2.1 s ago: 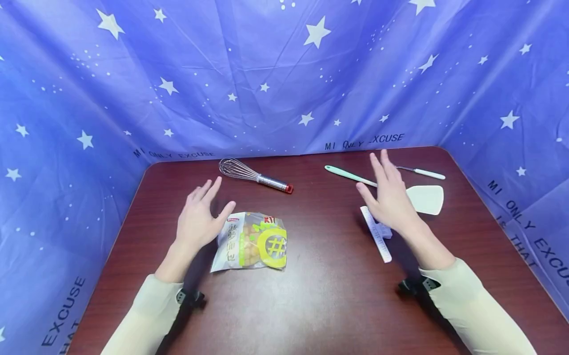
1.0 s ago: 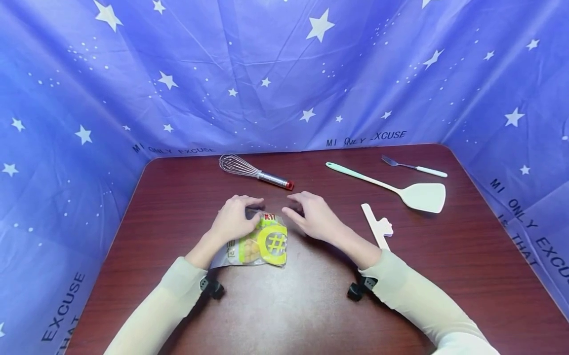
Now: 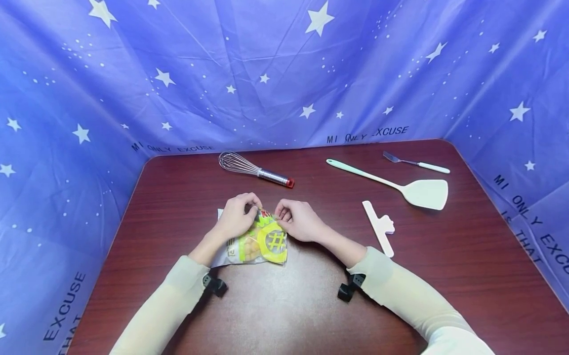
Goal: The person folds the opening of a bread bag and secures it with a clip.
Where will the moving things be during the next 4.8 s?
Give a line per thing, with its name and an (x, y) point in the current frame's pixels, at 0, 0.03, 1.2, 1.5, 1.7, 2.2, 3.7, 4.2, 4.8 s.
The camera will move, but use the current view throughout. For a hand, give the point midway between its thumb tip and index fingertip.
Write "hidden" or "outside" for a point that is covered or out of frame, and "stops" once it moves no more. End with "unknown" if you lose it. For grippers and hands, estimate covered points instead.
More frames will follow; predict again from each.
right hand: (281, 220) (281, 221) (281, 228) (282, 229) (278, 227) (275, 223) (369, 197) (391, 208) (394, 224)

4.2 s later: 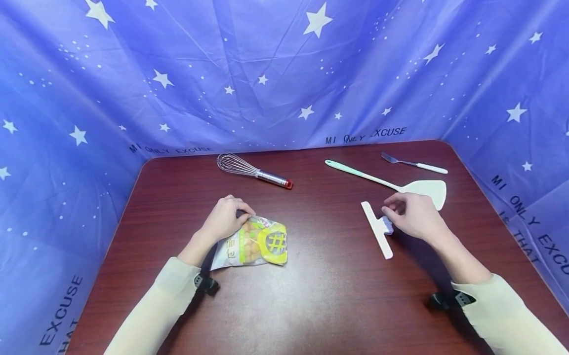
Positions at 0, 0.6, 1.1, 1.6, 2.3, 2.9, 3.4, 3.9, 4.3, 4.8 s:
pale pink bag clip: (379, 229) (380, 229) (377, 215) (357, 205) (314, 208) (298, 218) (294, 225) (290, 228) stops
left hand: (255, 216) (255, 216) (255, 216) (255, 216) (255, 216) (255, 216) (256, 216) (256, 215) (252, 212) (252, 241)
right hand: (389, 209) (393, 225) (382, 207) (360, 197) (314, 200) (297, 210) (293, 215) (289, 218) stops

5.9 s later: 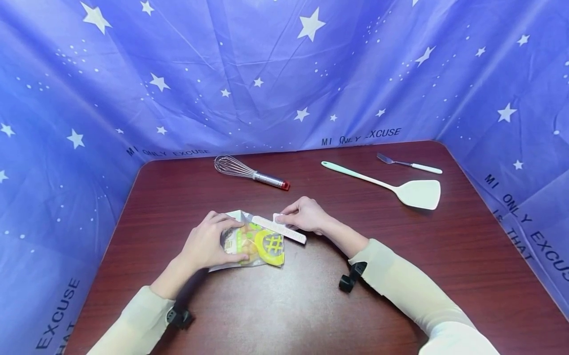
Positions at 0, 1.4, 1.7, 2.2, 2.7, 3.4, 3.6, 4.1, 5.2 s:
pale pink bag clip: (279, 227) (272, 224) (271, 224) (269, 224) (266, 222) (260, 219) stops
right hand: (281, 220) (274, 217) (272, 217) (271, 216) (268, 215) (260, 212) stops

